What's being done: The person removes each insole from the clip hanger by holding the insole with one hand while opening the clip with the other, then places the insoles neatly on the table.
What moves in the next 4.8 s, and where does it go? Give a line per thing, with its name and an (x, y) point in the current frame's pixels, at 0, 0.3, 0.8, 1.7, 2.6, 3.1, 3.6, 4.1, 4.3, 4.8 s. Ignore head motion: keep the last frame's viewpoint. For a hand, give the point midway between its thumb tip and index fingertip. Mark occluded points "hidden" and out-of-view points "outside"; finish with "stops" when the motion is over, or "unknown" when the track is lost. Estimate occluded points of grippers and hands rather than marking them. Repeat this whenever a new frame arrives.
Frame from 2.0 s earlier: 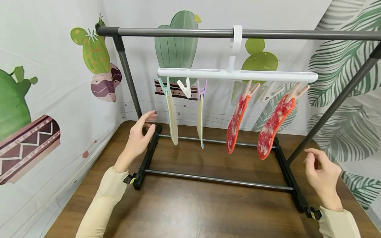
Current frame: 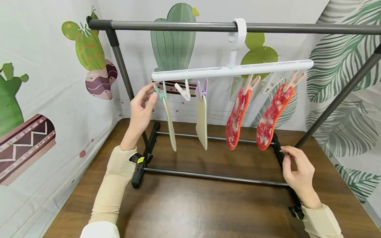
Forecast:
beige and blue insole: (171, 124) (173, 132) (181, 142) (193, 158) (205, 164) (204, 163) (204, 162) (201, 168) (199, 171) (197, 174)
left hand: (157, 89) (165, 96) (175, 111) (194, 127) (209, 133) (203, 127) (201, 125) (203, 125) (202, 125) (200, 125)
right hand: (289, 151) (280, 153) (263, 160) (229, 171) (212, 169) (211, 166) (211, 165) (208, 170) (205, 171) (201, 175)

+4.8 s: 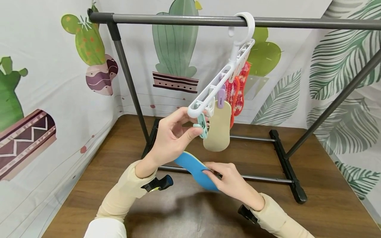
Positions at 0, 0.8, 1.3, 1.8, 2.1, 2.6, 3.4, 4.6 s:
beige and blue insole: (198, 171) (191, 172) (189, 174) (188, 177) (187, 181) (187, 185) (188, 193) (184, 193)
right hand: (203, 171) (198, 172) (197, 173) (194, 174) (192, 178) (190, 184) (192, 197) (185, 207)

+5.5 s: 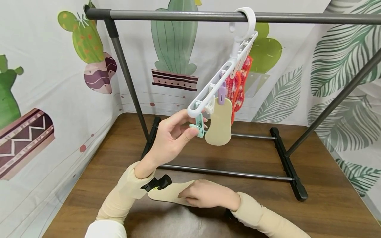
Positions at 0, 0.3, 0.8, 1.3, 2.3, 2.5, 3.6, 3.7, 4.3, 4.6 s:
beige and blue insole: (220, 122) (220, 122) (220, 122) (218, 123) (217, 121) (215, 119) (214, 121) stops
left hand: (201, 121) (195, 117) (189, 113) (186, 110) (177, 104) (177, 103) (187, 106) (189, 106) (202, 96) (206, 93)
right hand: (184, 200) (191, 179) (210, 151) (224, 136) (223, 125) (223, 124) (221, 125) stops

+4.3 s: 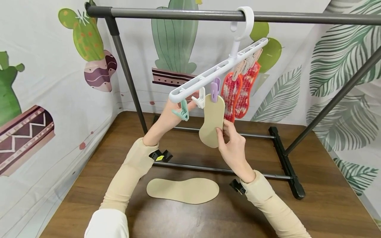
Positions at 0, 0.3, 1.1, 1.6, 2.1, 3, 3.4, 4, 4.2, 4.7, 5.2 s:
beige and blue insole: (213, 121) (212, 121) (211, 121) (211, 121) (212, 122) (215, 124) (214, 125) (214, 130) (216, 131) (217, 135) (218, 137)
left hand: (201, 95) (205, 92) (218, 87) (216, 87) (220, 82) (219, 82) (219, 81) (213, 77) (210, 79) (206, 76) (204, 76)
right hand: (219, 125) (219, 125) (217, 125) (217, 125) (218, 125) (222, 128) (223, 128) (224, 131) (225, 133) (227, 135) (228, 137)

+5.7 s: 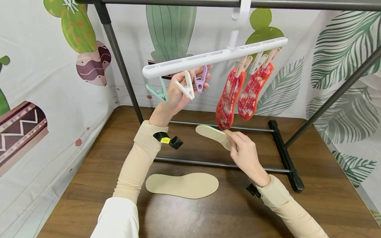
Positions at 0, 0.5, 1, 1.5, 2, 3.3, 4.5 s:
beige and blue insole: (218, 136) (220, 140) (222, 142) (224, 145) (227, 149) (235, 161) (246, 171)
left hand: (203, 67) (200, 66) (197, 67) (196, 66) (197, 66) (193, 66) (190, 65)
right hand: (229, 134) (228, 139) (230, 141) (233, 143) (235, 147) (239, 157) (248, 168)

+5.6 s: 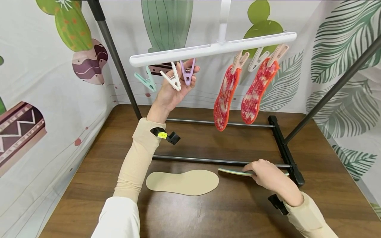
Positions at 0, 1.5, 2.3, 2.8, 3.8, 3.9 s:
right hand: (249, 175) (239, 180) (236, 139) (234, 122) (231, 98) (231, 95)

